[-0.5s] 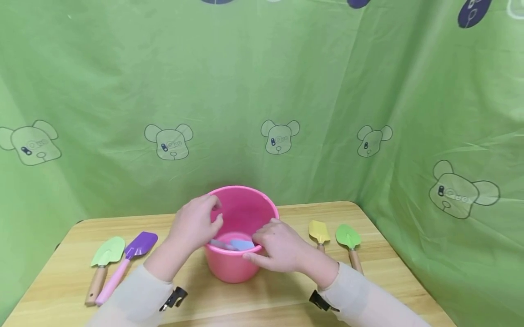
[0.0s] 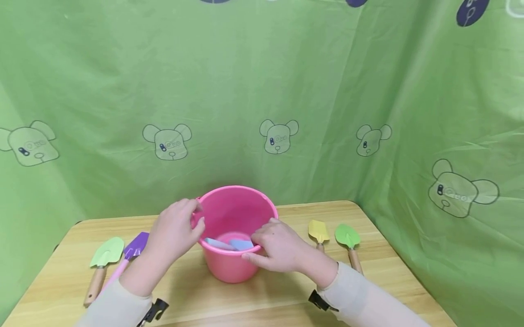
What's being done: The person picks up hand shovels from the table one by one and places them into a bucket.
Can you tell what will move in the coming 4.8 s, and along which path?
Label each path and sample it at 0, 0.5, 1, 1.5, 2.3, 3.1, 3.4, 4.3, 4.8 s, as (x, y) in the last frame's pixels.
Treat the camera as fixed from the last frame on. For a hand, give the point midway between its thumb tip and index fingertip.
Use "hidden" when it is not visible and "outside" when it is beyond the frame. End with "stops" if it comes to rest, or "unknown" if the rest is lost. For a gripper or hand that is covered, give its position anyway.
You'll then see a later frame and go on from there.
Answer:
left hand: (215, 214) (187, 218) (169, 227) (153, 245) (140, 264) (136, 272) (136, 272) (138, 266) (139, 262)

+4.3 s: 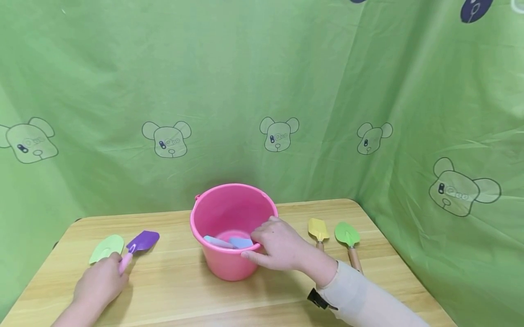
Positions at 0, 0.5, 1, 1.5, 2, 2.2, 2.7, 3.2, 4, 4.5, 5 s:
purple shovel with pink handle: (129, 255) (131, 252) (133, 248) (139, 244) (143, 243) (145, 243) (152, 242) (159, 244) (164, 242) (167, 228) (163, 213)
left hand: (137, 264) (139, 260) (142, 255) (148, 250) (154, 245) (156, 243) (168, 237) (171, 232) (177, 229) (179, 217) (175, 202)

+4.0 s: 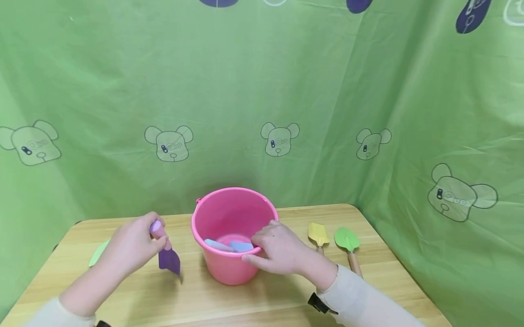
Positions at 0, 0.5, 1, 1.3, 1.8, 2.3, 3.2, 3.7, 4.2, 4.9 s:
purple shovel with pink handle: (165, 244) (169, 231) (166, 216) (166, 205) (167, 188) (174, 181) (198, 196) (207, 206) (215, 218) (220, 226)
left hand: (178, 231) (181, 220) (177, 204) (176, 194) (175, 177) (181, 169) (201, 185) (211, 197) (221, 209) (229, 219)

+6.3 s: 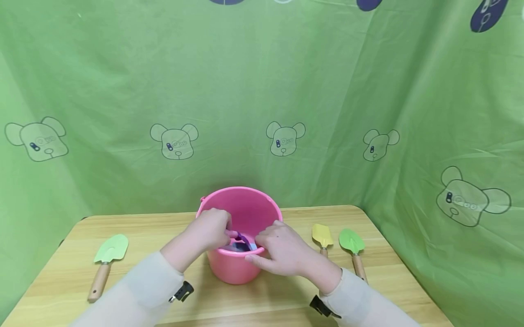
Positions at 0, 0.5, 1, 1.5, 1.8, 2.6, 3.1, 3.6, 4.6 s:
left hand: (244, 234) (246, 235) (248, 237) (249, 236) (248, 236) (248, 223) (230, 215) (212, 216) (183, 236)

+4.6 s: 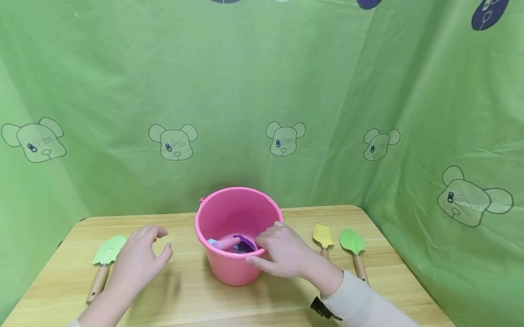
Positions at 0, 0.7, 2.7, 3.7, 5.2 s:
left hand: (182, 237) (156, 256) unknown

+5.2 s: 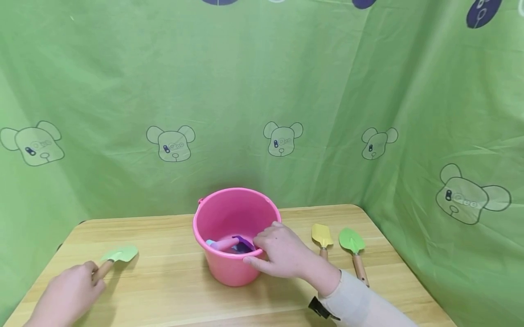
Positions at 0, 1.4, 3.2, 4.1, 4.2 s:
pale green shovel with wooden handle: (111, 262) (124, 251) (156, 254) (171, 250) (170, 248)
left hand: (114, 277) (125, 250) (165, 244) (175, 237) (174, 234)

